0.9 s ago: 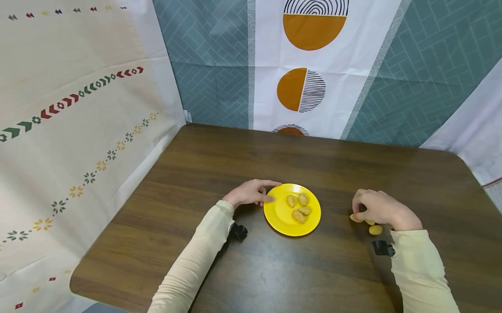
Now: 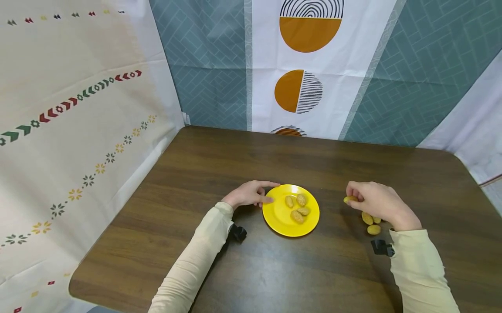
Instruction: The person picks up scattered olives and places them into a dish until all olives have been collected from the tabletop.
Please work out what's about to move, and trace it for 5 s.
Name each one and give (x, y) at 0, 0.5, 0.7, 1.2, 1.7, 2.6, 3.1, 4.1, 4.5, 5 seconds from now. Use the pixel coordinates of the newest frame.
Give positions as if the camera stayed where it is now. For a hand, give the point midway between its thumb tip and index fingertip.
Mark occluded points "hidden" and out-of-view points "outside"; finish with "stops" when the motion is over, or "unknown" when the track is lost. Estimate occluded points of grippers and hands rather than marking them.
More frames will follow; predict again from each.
yellow-green olive: (349, 200) (345, 195) (342, 194) (334, 192) (325, 194) (310, 201) (306, 203) stops
right hand: (347, 203) (341, 200) (339, 199) (331, 198) (322, 198) (307, 205) (303, 208) (326, 200) (349, 202) (360, 210)

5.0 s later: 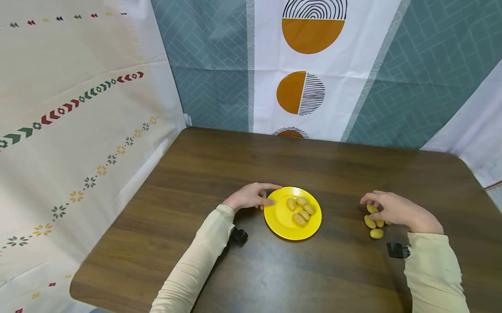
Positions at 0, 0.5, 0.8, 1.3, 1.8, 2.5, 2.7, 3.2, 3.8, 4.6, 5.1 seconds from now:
yellow-green olive: (372, 209) (372, 209) (371, 210) (371, 210) (369, 198) (369, 184) (366, 185) (362, 185) (353, 184) (335, 186) (327, 186)
right hand: (363, 213) (367, 214) (367, 215) (366, 214) (365, 202) (365, 187) (362, 189) (358, 189) (352, 188) (335, 188) (326, 189)

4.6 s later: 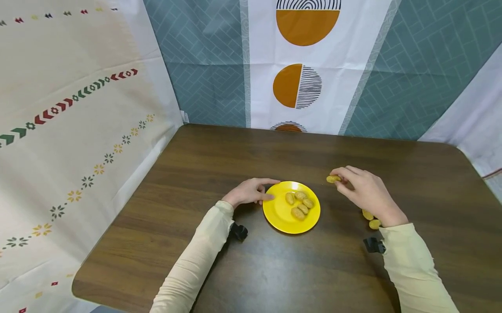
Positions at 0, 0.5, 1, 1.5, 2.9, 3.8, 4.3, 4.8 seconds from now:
yellow-green olive: (333, 179) (324, 180) (313, 185) (301, 197) stops
right hand: (332, 182) (323, 183) (313, 189) (307, 199) (343, 200) (377, 209) (373, 215) (368, 213)

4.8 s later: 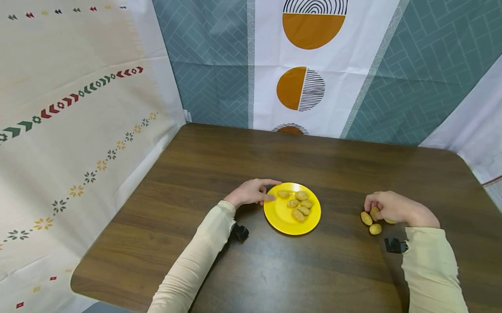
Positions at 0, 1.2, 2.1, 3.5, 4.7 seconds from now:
yellow-green olive: (375, 213) (372, 178) (357, 180) (317, 186) (302, 198)
right hand: (370, 216) (370, 183) (356, 184) (316, 190) (303, 201)

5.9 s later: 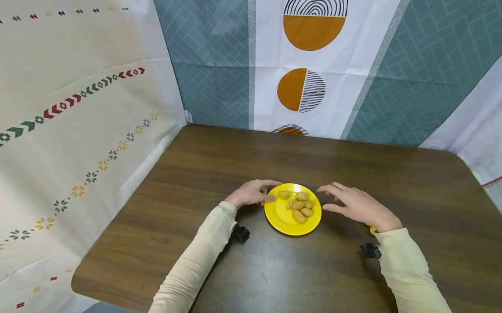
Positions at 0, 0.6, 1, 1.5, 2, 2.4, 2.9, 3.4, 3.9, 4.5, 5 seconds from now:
yellow-green olive: (367, 219) (367, 219) (366, 218) (365, 211) (360, 197) (357, 193) (349, 187) (343, 185) (332, 185) (316, 191) (309, 193)
right hand: (321, 202) (350, 206) (355, 215) (357, 213) (355, 199) (352, 196) (347, 191) (339, 190) (330, 190) (313, 197) (309, 203)

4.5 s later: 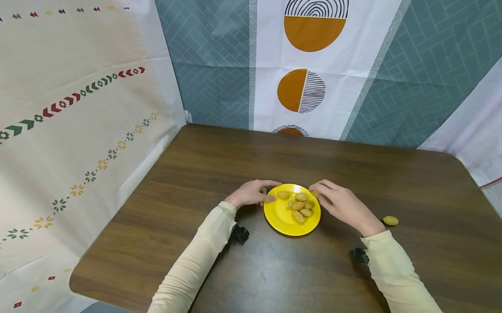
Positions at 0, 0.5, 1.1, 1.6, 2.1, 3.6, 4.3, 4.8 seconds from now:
yellow-green olive: (315, 192) (308, 194) (297, 198) stops
yellow-green olive: (375, 229) (375, 229) (375, 229) (375, 229) (375, 229) (373, 227) (355, 217) (334, 207)
right hand: (312, 197) (309, 203) (303, 209) (311, 209) (330, 204) (371, 232) (355, 223) (334, 213)

